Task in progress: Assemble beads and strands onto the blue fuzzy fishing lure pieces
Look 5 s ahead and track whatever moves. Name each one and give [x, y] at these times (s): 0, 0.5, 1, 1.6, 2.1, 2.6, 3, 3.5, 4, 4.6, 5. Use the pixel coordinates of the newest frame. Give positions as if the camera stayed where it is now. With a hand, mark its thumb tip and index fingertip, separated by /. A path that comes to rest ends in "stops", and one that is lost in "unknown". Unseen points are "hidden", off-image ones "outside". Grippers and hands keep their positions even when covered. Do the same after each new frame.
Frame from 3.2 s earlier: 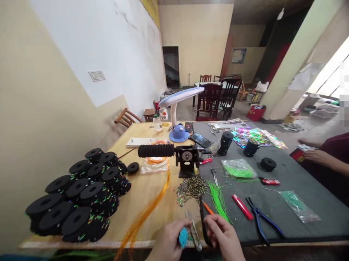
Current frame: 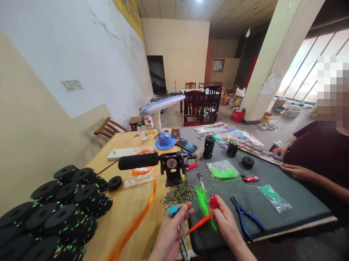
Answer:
blue fuzzy-tipped bundle of lure pieces: [174, 211] [173, 209] [174, 208] [174, 208] [174, 208] [173, 208] [174, 210] [174, 213] [174, 215] [167, 219] [169, 258]
red lighter: [214, 204] [206, 211] [197, 219] [194, 221] [194, 220] [197, 216] [211, 209] [225, 203] stops
left hand: [187, 205]/[186, 207] [186, 203]/[185, 205] [187, 202]/[187, 205] [187, 203]/[186, 205] [186, 203]/[186, 206] [186, 203]/[185, 205] [185, 207]/[185, 209] [187, 208]/[186, 210] [187, 212]/[188, 208] [181, 215]/[181, 221] outside

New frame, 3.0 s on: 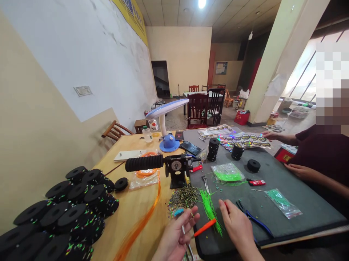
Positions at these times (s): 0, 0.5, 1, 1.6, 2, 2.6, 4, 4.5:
blue fuzzy-tipped bundle of lure pieces: [179, 213] [179, 215] [179, 218] [172, 222] outside [178, 253] [168, 233] [158, 226]
red lighter: [216, 213] [230, 207] stops
left hand: [190, 210]/[189, 212] [192, 211]/[191, 213] [192, 215]/[193, 211] [186, 218]/[186, 224] outside [191, 251]/[189, 258] [181, 231]/[183, 240] [170, 224]/[172, 226]
right hand: [220, 201]/[222, 212] [209, 213]/[208, 218] [192, 218]/[195, 226] [196, 230]/[198, 237] [207, 253]/[202, 251] [203, 246]/[202, 253] [183, 220]/[186, 227] [175, 229]/[180, 234]

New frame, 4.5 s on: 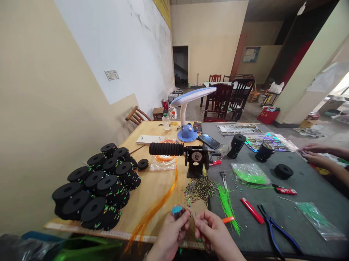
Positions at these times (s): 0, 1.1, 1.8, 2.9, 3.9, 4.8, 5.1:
right hand: [195, 218]/[197, 223] [193, 219]/[191, 213] stops

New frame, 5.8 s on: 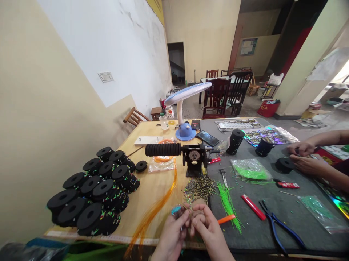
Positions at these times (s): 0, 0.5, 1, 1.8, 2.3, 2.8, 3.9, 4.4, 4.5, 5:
blue fuzzy-tipped bundle of lure pieces: [176, 210] [176, 210] [176, 211] [167, 204] [167, 204] [169, 202] [171, 199] [173, 199] [173, 200] [186, 210]
left hand: [189, 209]/[190, 208] [190, 210]/[191, 209] [192, 211]/[191, 209] [181, 203]/[178, 200] [181, 203]/[178, 199] [182, 202]/[180, 199] [183, 199]/[181, 197] [185, 199]/[183, 198] [185, 200]/[183, 198] [195, 215]/[192, 214]
right hand: [193, 217]/[192, 212] [194, 216]/[192, 211] [193, 215]/[192, 211] [183, 215]/[185, 219] [184, 217]/[185, 220] [185, 212]/[187, 216] [187, 208]/[186, 209] [188, 209]/[187, 211] [187, 209]/[187, 211] [186, 187]/[187, 189]

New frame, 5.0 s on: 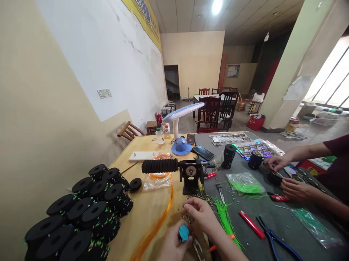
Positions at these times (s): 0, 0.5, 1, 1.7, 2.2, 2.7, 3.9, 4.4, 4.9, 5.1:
blue fuzzy-tipped bundle of lure pieces: [184, 233] [178, 226] [182, 229] [183, 229] [184, 229] [186, 230] [196, 236] [196, 238] [195, 236] [191, 232]
red lighter: [251, 224] [251, 224] [251, 224] [251, 224] [251, 224] [245, 218] hidden [214, 237] [218, 236] [220, 236]
left hand: [193, 238]/[190, 237] [191, 222]/[189, 221] [192, 224]/[192, 227] [192, 225]/[192, 229] [192, 224]/[193, 228] [194, 226]/[194, 230] [198, 230]/[202, 234] [197, 231]/[202, 234] [198, 230]/[201, 234] [198, 228]/[200, 233]
right hand: [184, 205]/[185, 208] [193, 211]/[191, 215] [198, 222]/[195, 211] [196, 227]/[192, 214] [197, 226]/[194, 213] [247, 221]/[243, 216] unknown

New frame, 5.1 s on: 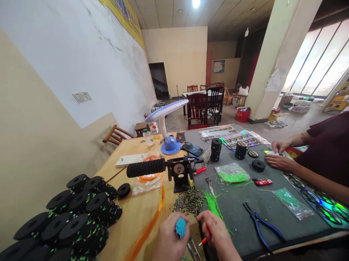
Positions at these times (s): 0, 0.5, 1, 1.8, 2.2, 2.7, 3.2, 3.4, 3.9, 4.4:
blue fuzzy-tipped bundle of lure pieces: [181, 228] [181, 230] [179, 227] [174, 225] [174, 223] [176, 225] [172, 223] stops
red lighter: [207, 227] [206, 222] [205, 222] [235, 210] stops
left hand: [187, 223]/[189, 227] [189, 226]/[190, 231] [194, 229]/[190, 231] [190, 223]/[188, 227] [185, 222]/[185, 230] [185, 232]/[185, 236] [182, 222]/[181, 231] [181, 223]/[180, 234] [182, 223]/[181, 236] [182, 223]/[181, 238]
right hand: [204, 210]/[197, 222] [192, 218]/[195, 224] [194, 221]/[197, 225] [193, 223]/[192, 225] [190, 215]/[193, 221] [180, 220]/[185, 226] [184, 220]/[186, 222] [183, 228]/[186, 223] [181, 231]/[183, 222] [181, 231]/[183, 220]

